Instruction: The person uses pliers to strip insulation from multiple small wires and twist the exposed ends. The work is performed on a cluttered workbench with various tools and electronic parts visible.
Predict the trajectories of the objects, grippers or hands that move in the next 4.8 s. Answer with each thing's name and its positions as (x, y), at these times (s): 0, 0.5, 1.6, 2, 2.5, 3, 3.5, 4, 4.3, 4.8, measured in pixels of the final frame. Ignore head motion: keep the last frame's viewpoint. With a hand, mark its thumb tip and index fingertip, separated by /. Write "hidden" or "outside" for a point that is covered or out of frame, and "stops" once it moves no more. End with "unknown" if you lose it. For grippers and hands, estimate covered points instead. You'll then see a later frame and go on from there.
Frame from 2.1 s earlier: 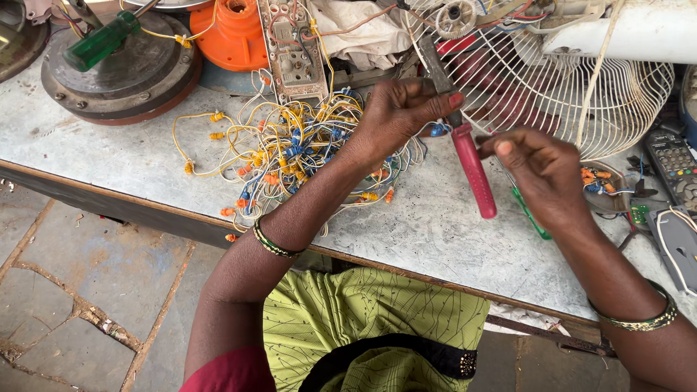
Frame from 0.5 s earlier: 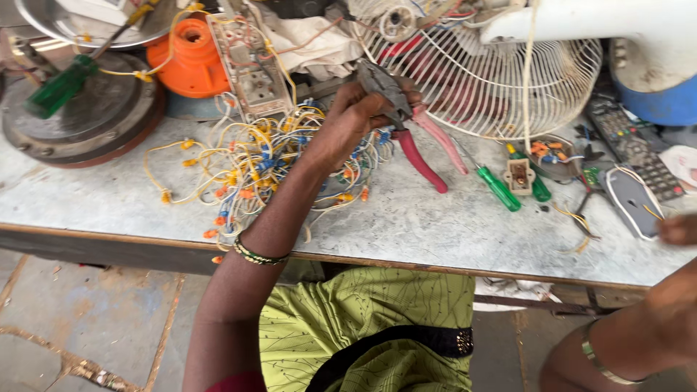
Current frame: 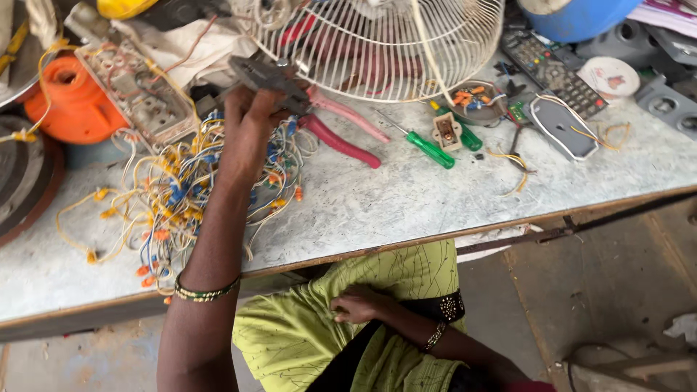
pliers with red and pink handles: (305, 108) (306, 107) (307, 109) (310, 111) (317, 120) (346, 88) (339, 72) (362, 58) (369, 51) (364, 53)
short wire with blue light cap: (291, 127) (291, 127) (291, 127) (291, 127) (291, 127) (280, 97) (336, 122) (342, 110) (347, 103) (345, 103)
left hand: (271, 84)/(279, 79) (292, 95)/(293, 80) (293, 96)/(290, 94) (293, 90)/(298, 97) (300, 101)/(296, 107) (295, 102)/(296, 87) (334, 133)/(329, 132) (343, 116)/(342, 111) (337, 124)/(342, 102) (331, 127)/(333, 108)
right hand: (336, 323)/(333, 314) (332, 307)/(333, 300) (331, 324)/(331, 318) (405, 201)/(392, 182) (327, 170)/(326, 113) (360, 116)/(351, 117) (346, 142)/(344, 105) (358, 107)/(358, 111) (364, 96)/(364, 105) (363, 97)/(362, 104)

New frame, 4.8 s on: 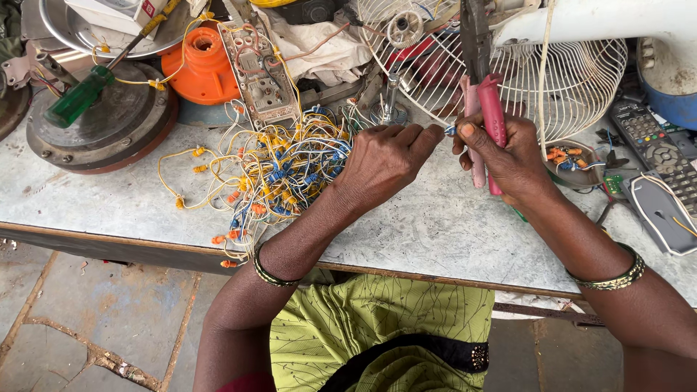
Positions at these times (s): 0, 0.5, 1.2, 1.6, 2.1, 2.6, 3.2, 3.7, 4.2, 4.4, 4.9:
pliers with red and pink handles: (480, 85) (489, 86) (498, 86) (490, 89) (479, 96) (417, 143) (420, 140) (430, 138) (432, 138) (433, 135) (428, 138)
short wire with blue light cap: (450, 131) (452, 122) (447, 127) (446, 130) (409, 99) (356, 61) (366, 70) (358, 60) (367, 66) (367, 65) (375, 73)
left hand: (422, 147)/(432, 130) (425, 137)/(429, 114) (430, 146)/(434, 125) (436, 147)/(438, 115) (394, 106)/(394, 106) (352, 72)/(343, 82) (362, 88)/(355, 82) (349, 73)/(346, 78) (360, 88)/(350, 91) (359, 88)/(353, 88) (365, 94)/(359, 87)
right hand: (466, 128)/(459, 133) (482, 129)/(464, 121) (464, 137)/(462, 128) (458, 139)/(457, 131) (468, 139)/(456, 137) (428, 185)/(416, 181) (429, 182)/(420, 175) (455, 147)/(436, 163) (453, 165)/(438, 160) (450, 170)/(440, 166) (452, 179)/(437, 168)

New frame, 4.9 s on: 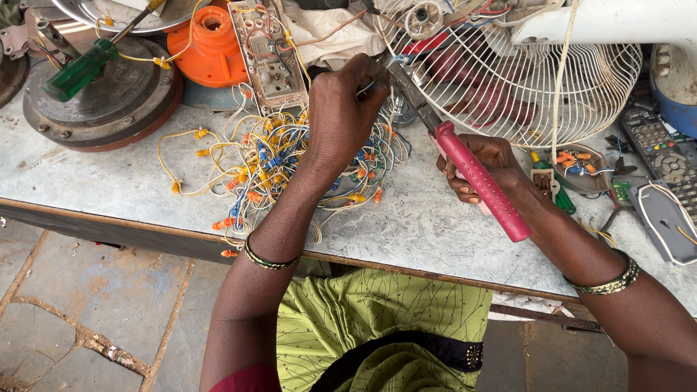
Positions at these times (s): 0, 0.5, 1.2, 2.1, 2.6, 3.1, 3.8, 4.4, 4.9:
pliers with red and pink handles: (444, 133) (451, 128) (442, 130) (467, 169) (477, 187) (483, 188) (523, 180) (508, 201) (489, 189)
short wire with blue light cap: (400, 60) (404, 83) hidden hidden hidden hidden hidden hidden (561, 94)
left hand: (384, 83)/(378, 76) (393, 109)/(405, 97) (410, 99)/(405, 94) (434, 133)/(429, 128) (445, 150)/(440, 147) (452, 147)/(446, 144) (428, 117)/(435, 94) (459, 161)/(469, 163) (530, 112)/(539, 92)
right hand: (467, 175)/(451, 164) (479, 163)/(458, 164) (447, 186)/(431, 139) (465, 221)/(453, 195) (502, 216)/(457, 201) (469, 233)/(468, 214) (552, 211)/(490, 208) (568, 216)/(471, 228) (511, 201)/(459, 207)

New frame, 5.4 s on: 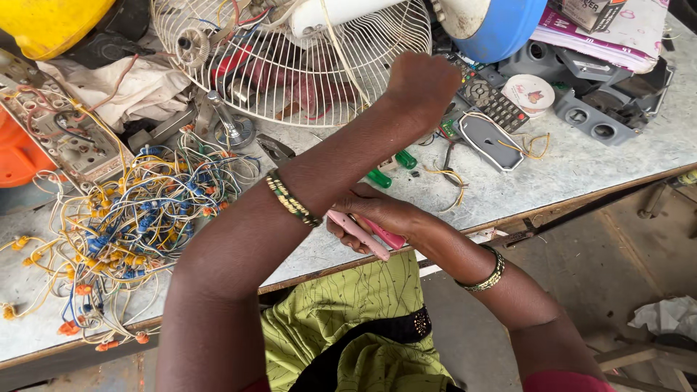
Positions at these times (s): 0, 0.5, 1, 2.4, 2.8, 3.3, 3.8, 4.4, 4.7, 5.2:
pliers with red and pink handles: (332, 205) (329, 196) (341, 199) (346, 203) (348, 174) (319, 181) (319, 172) (301, 157) (299, 152) (298, 150)
short wire with blue light cap: (377, 115) (411, 134) stops
short wire with yellow light cap: hidden hidden hidden hidden hidden hidden (317, 221) (311, 206) (309, 198) (225, 164)
tangled bundle of string-light wires: (129, 229) (129, 229) (143, 232) (140, 235) (165, 231) (164, 231) (101, 279) stops
left hand: (428, 105)/(435, 95) (184, 197)/(178, 191) (226, 240)/(231, 230) (272, 207)/(253, 204) (325, 258)/(341, 219) (333, 262)/(352, 237) (313, 241)/(305, 211) (290, 228)/(296, 194) (288, 223)/(291, 195) (227, 184)/(221, 183)
right hand: (332, 200)/(332, 212) (350, 220)/(321, 204) (357, 233)/(333, 203) (359, 239)/(336, 206) (349, 220)/(334, 184) (333, 232)/(313, 190) (332, 222)/(323, 197) (321, 203)/(303, 180) (320, 197)/(303, 176) (307, 185)/(299, 162)

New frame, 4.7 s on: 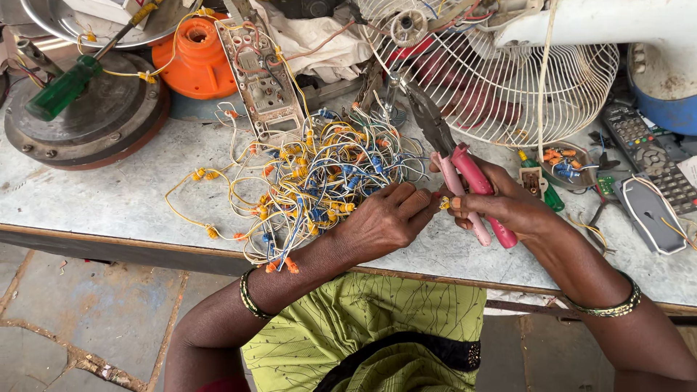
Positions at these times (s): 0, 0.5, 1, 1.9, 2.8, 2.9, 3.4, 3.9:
pliers with red and pink handles: (450, 155) (462, 155) (434, 183) (433, 189) (437, 195) (435, 195) (440, 200) (443, 198)
short wire with yellow light cap: (444, 204) (397, 144) (373, 126) (372, 127) (380, 130) (381, 128) stops
left hand: (416, 220)/(434, 195) (390, 164)/(385, 161) (359, 150)/(360, 132) (365, 155)/(359, 146) (366, 156)/(364, 144) (366, 157)/(363, 142) (371, 159)/(370, 143) (373, 164)/(372, 143)
right hand: (456, 207)/(441, 178) (464, 193)/(449, 165) (447, 225)/(438, 186) (454, 212)/(436, 191) (445, 204)/(433, 195) (449, 203)/(433, 192) (462, 187)/(439, 216) (456, 207)/(441, 217)

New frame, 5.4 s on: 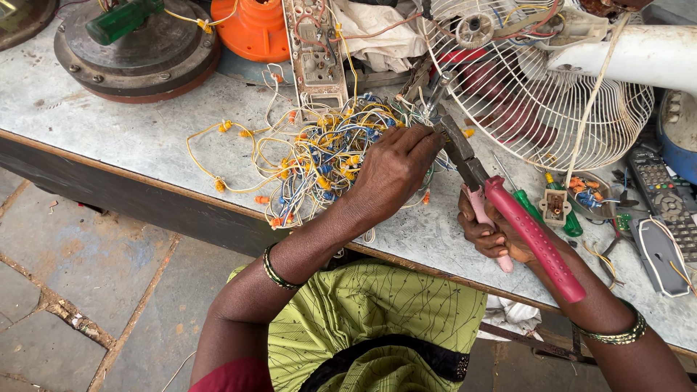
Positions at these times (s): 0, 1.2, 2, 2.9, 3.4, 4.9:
pliers with red and pink handles: (482, 188) (470, 189) (462, 194) (451, 194) (458, 196) (487, 188)
short wire with yellow light cap: (465, 133) (458, 134) (454, 138) (442, 142) (443, 141) (449, 136)
left hand: (428, 157)/(439, 138) (439, 157)/(442, 153) (428, 159)/(432, 147) (420, 161)/(417, 160) (423, 163)/(421, 158) (445, 150)/(448, 135)
right hand: (495, 198)/(471, 216) (492, 207)/(462, 197) (502, 200)/(456, 206) (441, 214)/(469, 164) (428, 237)/(457, 202) (568, 202)/(470, 197)

